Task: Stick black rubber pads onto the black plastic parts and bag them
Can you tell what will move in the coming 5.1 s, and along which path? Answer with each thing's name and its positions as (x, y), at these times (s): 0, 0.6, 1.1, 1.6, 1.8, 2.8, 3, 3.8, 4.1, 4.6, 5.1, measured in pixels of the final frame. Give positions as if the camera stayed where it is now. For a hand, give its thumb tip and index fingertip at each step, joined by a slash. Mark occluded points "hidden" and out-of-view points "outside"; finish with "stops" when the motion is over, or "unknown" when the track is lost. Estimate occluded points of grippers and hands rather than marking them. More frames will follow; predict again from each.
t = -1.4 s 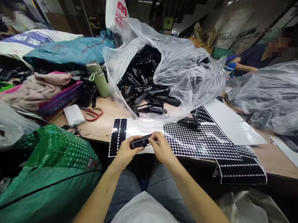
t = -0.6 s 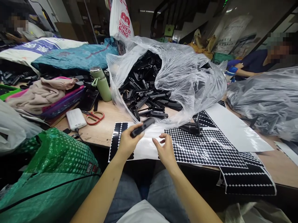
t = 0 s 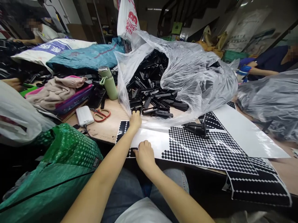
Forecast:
black plastic part: (142, 128) (137, 131) (141, 141) (143, 142) (142, 142) (145, 142) (148, 137) (146, 135) (148, 135) (139, 134) outside
black plastic part: (136, 108) (138, 135) (142, 147) (144, 148) (144, 149) (147, 150) (148, 145) (149, 142) (145, 143) (141, 140) outside
left hand: (140, 117)/(140, 113) (131, 131)/(131, 130) (138, 140)/(137, 139) (139, 141)/(138, 141) (139, 141)/(138, 141) (143, 142)/(141, 142) (143, 142)/(143, 138) (143, 139)/(142, 136) (146, 140)/(144, 137) (136, 140)/(134, 136) (55, 147)/(36, 132)
right hand: (137, 149)/(138, 147) (151, 137)/(152, 140) (156, 140)/(160, 144) (158, 142)/(161, 146) (158, 142)/(160, 146) (163, 143)/(165, 146) (161, 140)/(167, 139) (162, 141)/(161, 145) (154, 139)/(153, 142) (148, 140)/(155, 137) (151, 144)/(153, 141)

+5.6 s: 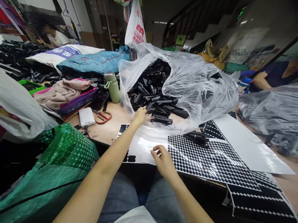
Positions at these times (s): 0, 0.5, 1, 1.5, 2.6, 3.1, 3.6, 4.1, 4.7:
black plastic part: (147, 109) (126, 139) (122, 145) (127, 160) (139, 158) (148, 154) (153, 155) (152, 157) (145, 145)
left hand: (148, 114)/(148, 114) (125, 138)/(125, 139) (118, 143)/(121, 142) (131, 152)/(135, 155) (137, 153)/(140, 156) (148, 149)/(150, 152) (152, 148)/(154, 151) (154, 151)/(156, 155) (144, 142)/(146, 143)
right hand: (152, 151)/(152, 151) (134, 160)/(131, 161) (134, 159)/(133, 161) (133, 159)/(134, 163) (152, 154)/(154, 153) (168, 159)/(166, 158) (171, 153)/(169, 156) (162, 155)/(161, 159) (166, 123)/(167, 117)

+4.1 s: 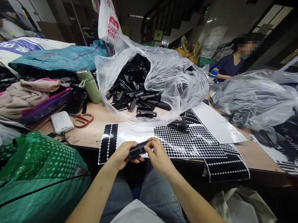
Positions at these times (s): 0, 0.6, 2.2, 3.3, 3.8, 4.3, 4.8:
black plastic part: (139, 150) (131, 140) hidden (84, 138) (120, 146) (123, 141) (125, 145)
black plastic part: (146, 115) (144, 113) (119, 141) (95, 141) (125, 151) (127, 145) (128, 150)
left hand: (140, 144)/(143, 147) (129, 137)/(132, 138) unknown
right hand: (147, 145)/(147, 150) (150, 117)/(151, 111) (118, 133)/(121, 130) (115, 137)/(119, 136) (127, 142)/(129, 135) (147, 143)/(147, 144) (138, 143)/(138, 147)

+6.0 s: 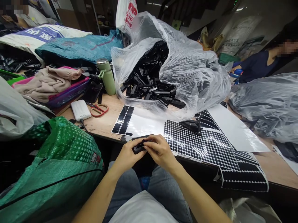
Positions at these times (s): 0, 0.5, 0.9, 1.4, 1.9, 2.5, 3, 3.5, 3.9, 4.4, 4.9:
black plastic part: (139, 145) (141, 143) (141, 139) (138, 141) (118, 143) (103, 139) (103, 139) (105, 139) (108, 141) (121, 145) (122, 146)
black plastic part: (140, 149) (143, 150) (141, 145) (139, 146) (120, 147) (105, 144) (105, 143) (108, 143) (111, 145) (124, 151) (125, 152)
oblong black rubber pad: (129, 134) (129, 134) (129, 134) (129, 134) (129, 134) (128, 135) (128, 137) (136, 134) (135, 132) (132, 148) (133, 150)
left hand: (145, 150)/(147, 139) (145, 153)/(149, 142) (144, 147)/(142, 138) (143, 148)/(140, 139) (121, 149)/(118, 141) (106, 146)/(102, 139) (105, 146)/(102, 138) (108, 146)/(105, 138) (110, 147)/(109, 139) (121, 154)/(120, 143) (122, 155)/(122, 144)
right hand: (148, 147)/(143, 145) (148, 143)/(147, 144) (154, 141)/(153, 145) (148, 144)/(148, 148) (133, 135)/(134, 135) (131, 135)/(131, 135) (133, 135)/(133, 135) (136, 134)/(139, 133) (139, 131)/(139, 133) (137, 143)/(139, 146) (140, 145)/(141, 148)

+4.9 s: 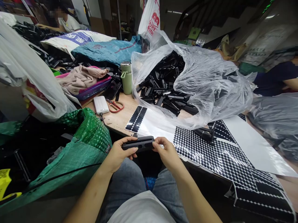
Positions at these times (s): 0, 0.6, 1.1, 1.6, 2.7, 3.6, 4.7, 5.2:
pair of black plastic parts: hidden hidden hidden hidden (155, 144) (116, 131) (150, 166) (153, 174)
sheet of oblong black pads: (141, 121) (141, 121) (141, 121) (141, 121) (141, 121) (140, 118) hidden (119, 127)
right hand: (154, 141)/(155, 145) (154, 142)/(155, 145) (160, 141)/(164, 138) (166, 142)/(168, 142) (164, 137)/(165, 129) (136, 127)/(136, 130) unknown

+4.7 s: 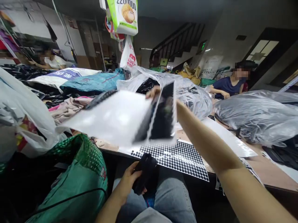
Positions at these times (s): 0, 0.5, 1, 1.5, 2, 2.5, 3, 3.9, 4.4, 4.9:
pair of black plastic parts: (145, 173) (150, 183) (147, 174) (152, 173) (158, 183) (151, 171) (156, 155) (157, 152) (155, 138) (154, 140)
sheet of round black pads: (168, 157) (168, 157) (178, 154) (188, 152) (200, 150) stops
black plastic stand: (188, 137) (188, 137) (188, 137) (188, 137) (188, 137) (186, 132) stops
left hand: (144, 168)/(144, 164) (150, 171)/(149, 177) (148, 163)/(146, 172) (151, 161)/(152, 172) (160, 178)/(159, 177) (153, 167)/(154, 166) (156, 151)/(157, 152) (152, 142)/(159, 152) (154, 134)/(152, 137) (153, 136)/(153, 138)

